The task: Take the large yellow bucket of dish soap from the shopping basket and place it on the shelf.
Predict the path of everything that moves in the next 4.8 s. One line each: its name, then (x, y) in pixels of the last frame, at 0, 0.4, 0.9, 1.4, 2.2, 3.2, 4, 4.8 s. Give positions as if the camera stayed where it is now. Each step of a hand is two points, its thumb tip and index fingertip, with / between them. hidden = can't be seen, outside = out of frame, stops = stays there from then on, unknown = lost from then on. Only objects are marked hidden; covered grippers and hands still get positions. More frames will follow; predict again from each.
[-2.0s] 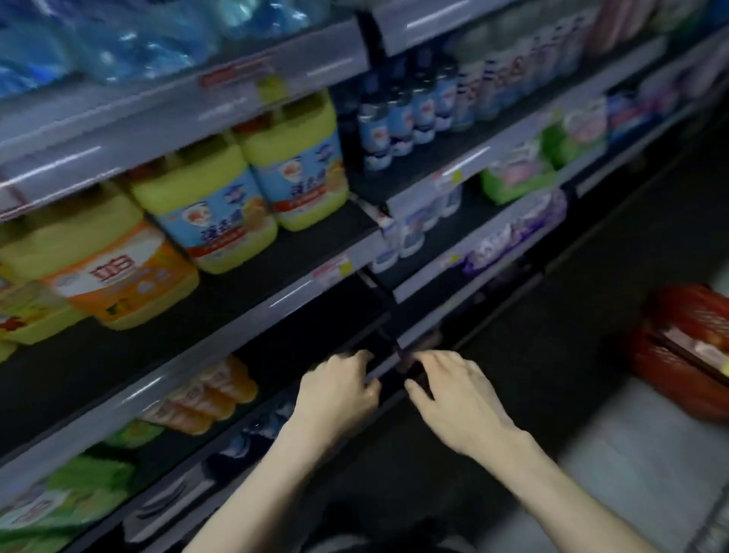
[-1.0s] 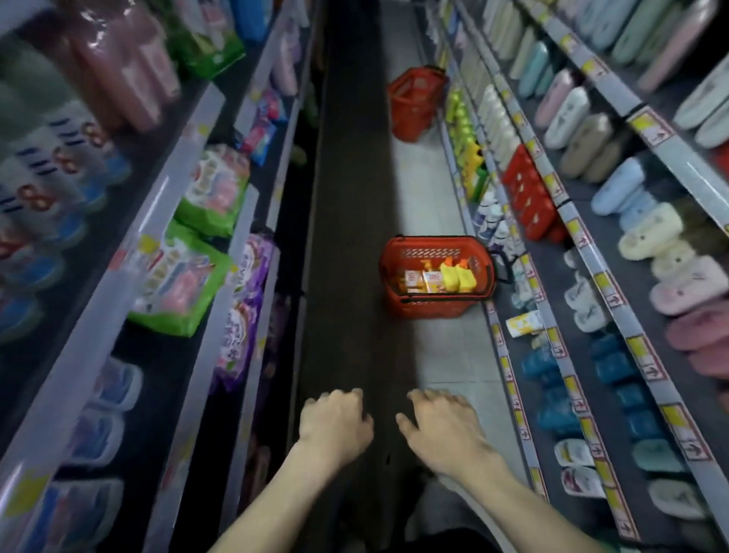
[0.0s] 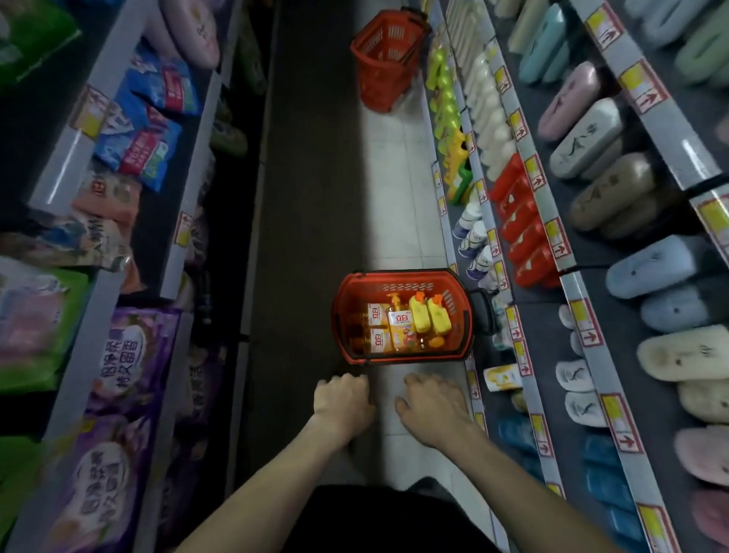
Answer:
orange dish soap pump bottle: (402, 328) (402, 328) (402, 328) (402, 328) (400, 324) (401, 320) (437, 200) (443, 92)
left hand: (370, 399)/(363, 392) (372, 335)/(367, 330) (411, 318)/(404, 318) (401, 311)/(395, 312) (398, 325)/(391, 328) (398, 310)/(393, 318) (432, 185)/(427, 192) (431, 81)/(431, 88)
right hand: (398, 395)/(412, 387) (403, 341)/(414, 336) (443, 328)/(447, 327) (425, 313)/(430, 312) (400, 325)/(409, 332) (404, 323)/(410, 329) (434, 204)/(445, 214) (441, 73)/(445, 92)

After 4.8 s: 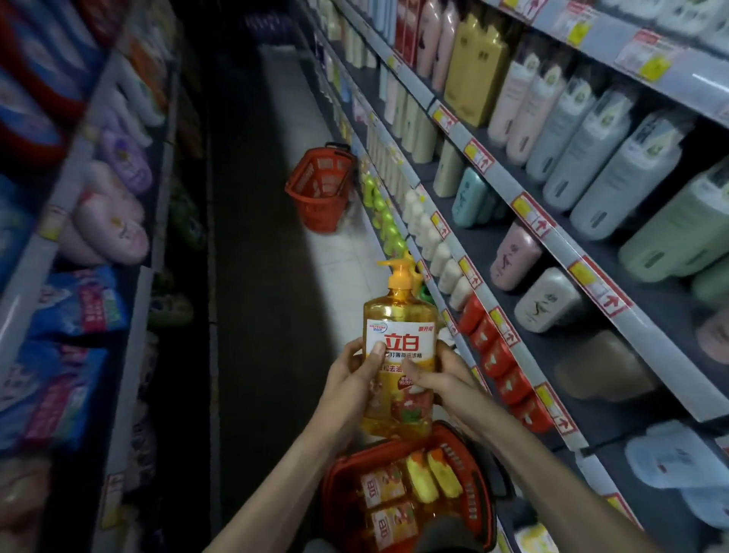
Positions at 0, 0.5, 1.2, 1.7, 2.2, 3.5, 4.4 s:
orange dish soap pump bottle: (400, 359) (389, 393) hidden hidden hidden hidden hidden
left hand: (383, 350)/(384, 344) (384, 393)/(344, 370) unknown
right hand: (395, 362)/(400, 340) (382, 398)/(369, 362) unknown

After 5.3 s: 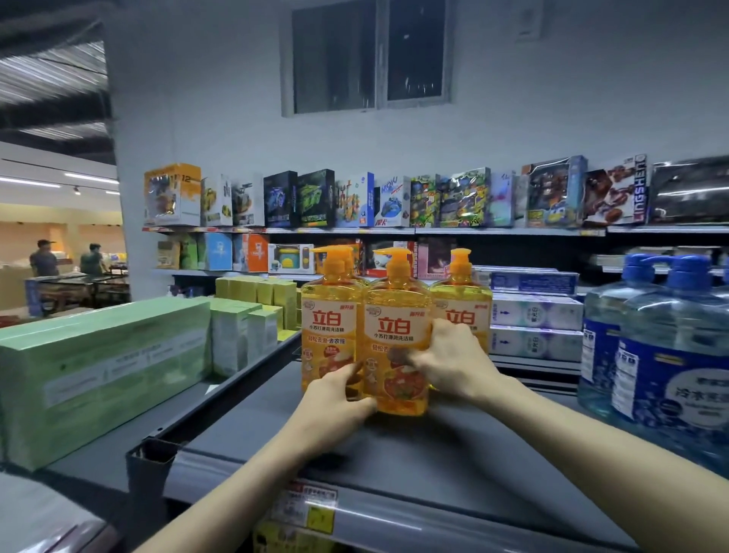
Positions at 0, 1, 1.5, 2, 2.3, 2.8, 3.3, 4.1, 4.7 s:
left hand: (379, 397)/(382, 363) (382, 402)/(369, 360) (384, 415)/(371, 387) (655, 492)/(594, 437) outside unknown
right hand: (390, 351)/(398, 328) (401, 370)/(416, 361) (416, 406)/(439, 396) (714, 523)/(687, 468) outside unknown

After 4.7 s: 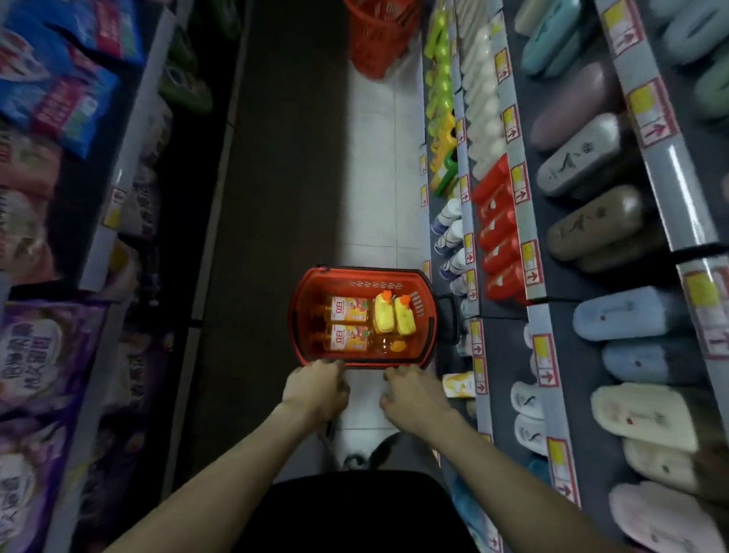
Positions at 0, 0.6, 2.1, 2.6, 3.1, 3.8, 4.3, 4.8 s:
orange dish soap pump bottle: (393, 344) (393, 344) (392, 343) (399, 332) (408, 318) (415, 269) (373, 167) (213, 126)
left hand: (345, 382)/(346, 374) (379, 342)/(373, 337) (389, 354)/(389, 352) (398, 350)/(402, 349) (406, 328)/(407, 332) (420, 309)/(415, 253) (393, 184)/(375, 129) (185, 31)/(182, 34)
right hand: (385, 393)/(391, 378) (401, 337)/(406, 332) (396, 350)/(398, 349) unknown

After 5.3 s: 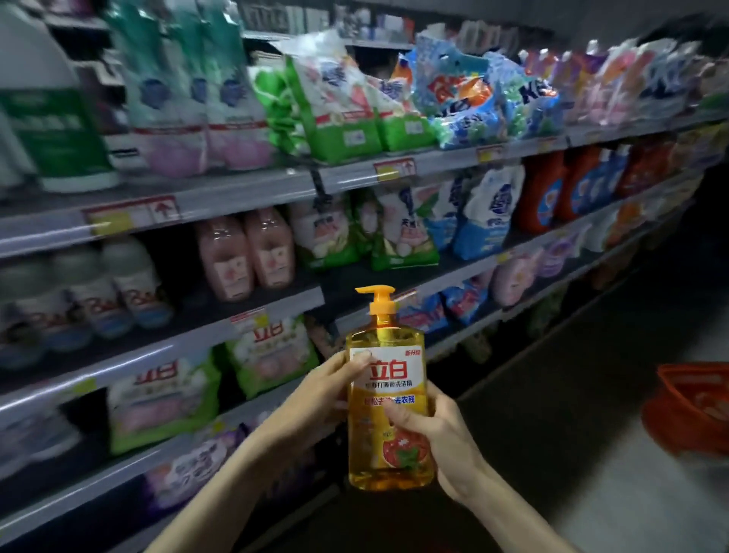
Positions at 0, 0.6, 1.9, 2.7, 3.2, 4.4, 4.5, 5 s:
orange dish soap pump bottle: (388, 402) (179, 439) hidden hidden hidden hidden hidden hidden
left hand: (371, 352)/(381, 352) (105, 439)/(144, 409) unknown
right hand: (382, 405)/(389, 379) (163, 461)/(169, 404) unknown

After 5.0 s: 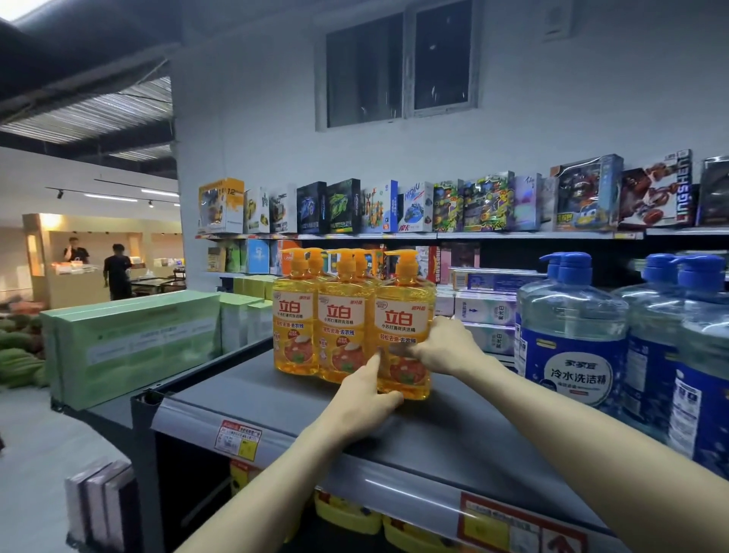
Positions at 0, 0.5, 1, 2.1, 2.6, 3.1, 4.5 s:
left hand: (399, 392)/(392, 352) (401, 395)/(388, 355) (399, 400)/(380, 351) outside/(600, 498) unknown
right hand: (382, 347)/(404, 327) (390, 348)/(405, 333) (409, 365)/(420, 356) outside/(698, 508) unknown

